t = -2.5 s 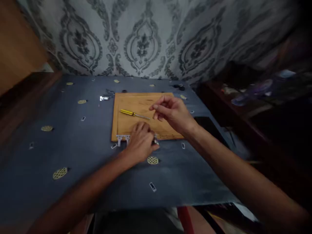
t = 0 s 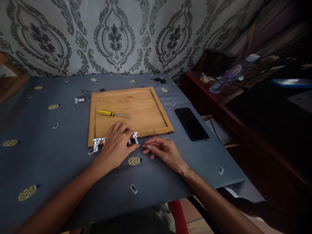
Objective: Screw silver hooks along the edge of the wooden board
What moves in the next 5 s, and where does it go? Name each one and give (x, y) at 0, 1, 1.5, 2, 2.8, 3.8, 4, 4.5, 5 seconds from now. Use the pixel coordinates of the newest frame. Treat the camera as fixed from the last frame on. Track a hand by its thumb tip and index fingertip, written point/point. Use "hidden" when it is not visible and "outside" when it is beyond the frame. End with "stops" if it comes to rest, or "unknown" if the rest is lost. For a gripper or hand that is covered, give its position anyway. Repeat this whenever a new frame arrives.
small screw: (143, 146) (135, 135) (136, 134) (136, 135) (135, 135) (136, 134) (136, 134) (136, 135) hidden
right hand: (145, 146)/(144, 144) (137, 135)/(132, 135) (138, 135)/(134, 136) (137, 135)/(135, 137) (137, 137)/(130, 135) (138, 135)/(135, 136) (138, 135)/(135, 136) (138, 135)/(135, 136) (136, 123)/(134, 125)

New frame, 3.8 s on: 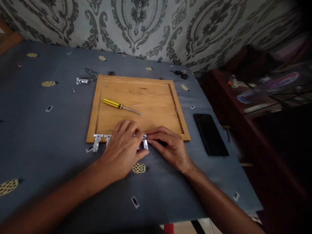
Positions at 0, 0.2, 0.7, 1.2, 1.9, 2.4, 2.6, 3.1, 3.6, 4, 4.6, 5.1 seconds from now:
yellow-handled screwdriver: (120, 107) (120, 107) (120, 107) (120, 107) (117, 100) (179, 125) (174, 127) (169, 130) (167, 130) (169, 133) stops
right hand: (148, 139)/(144, 140) (149, 139)/(145, 139) (148, 139)/(144, 140) (150, 125)/(147, 126) (114, 100)/(114, 99) (183, 120)/(196, 113) (173, 123)/(185, 112) (167, 126)/(175, 116) (161, 128)/(165, 121) (156, 134)/(169, 126) (159, 135)/(168, 131) (161, 133)/(165, 134)

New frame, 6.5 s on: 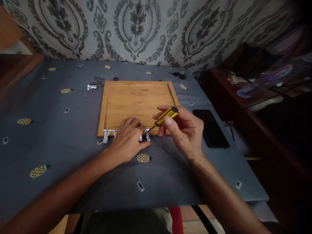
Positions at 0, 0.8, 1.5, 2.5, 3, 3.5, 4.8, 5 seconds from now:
yellow-handled screwdriver: (162, 120) (162, 122) (161, 120) (162, 120) (162, 121) (171, 115) hidden hidden
left hand: (149, 142)/(145, 133) (149, 141)/(147, 132) (149, 141)/(145, 134) (149, 141)/(145, 135) (149, 142)/(144, 134) (149, 143)/(144, 134) (154, 143)/(148, 128) (154, 142)/(150, 126)
right hand: (162, 117)/(157, 111) (156, 121)/(164, 123) (162, 117)/(162, 111) (162, 116)/(164, 116) (158, 118)/(162, 114) (174, 108)/(173, 106) (88, 98)/(85, 99) (86, 102)/(86, 103)

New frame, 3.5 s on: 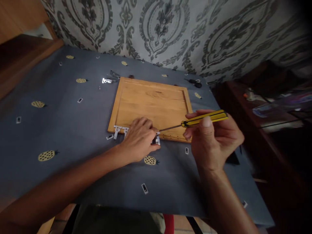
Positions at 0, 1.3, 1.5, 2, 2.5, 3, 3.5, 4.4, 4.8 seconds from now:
yellow-handled screwdriver: (192, 122) hidden hidden hidden (147, 111) stops
small screw: (99, 88) (93, 87) (93, 88) (105, 84) (179, 121) (180, 151) (159, 160) (166, 159) (169, 151)
left hand: (157, 147)/(154, 136) (163, 147)/(159, 131) (163, 147)/(161, 129) (161, 147)/(156, 134) stops
right hand: (201, 117)/(198, 114) (101, 90)/(98, 91) (99, 94)/(98, 95) (109, 85)/(107, 84) (183, 123)/(181, 118) (179, 153)/(175, 149) (159, 162)/(152, 158) (167, 160)/(159, 159) (167, 153)/(165, 148)

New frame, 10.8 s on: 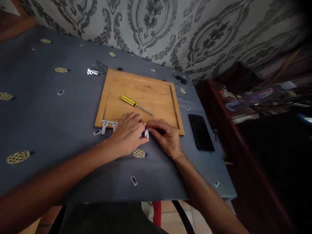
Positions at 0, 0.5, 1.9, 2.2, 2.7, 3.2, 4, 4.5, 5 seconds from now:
right hand: (148, 128)/(145, 125) (149, 129)/(145, 124) (152, 129)/(143, 129) (152, 129)/(144, 129) (148, 137)/(146, 126) (147, 144)/(144, 129) stops

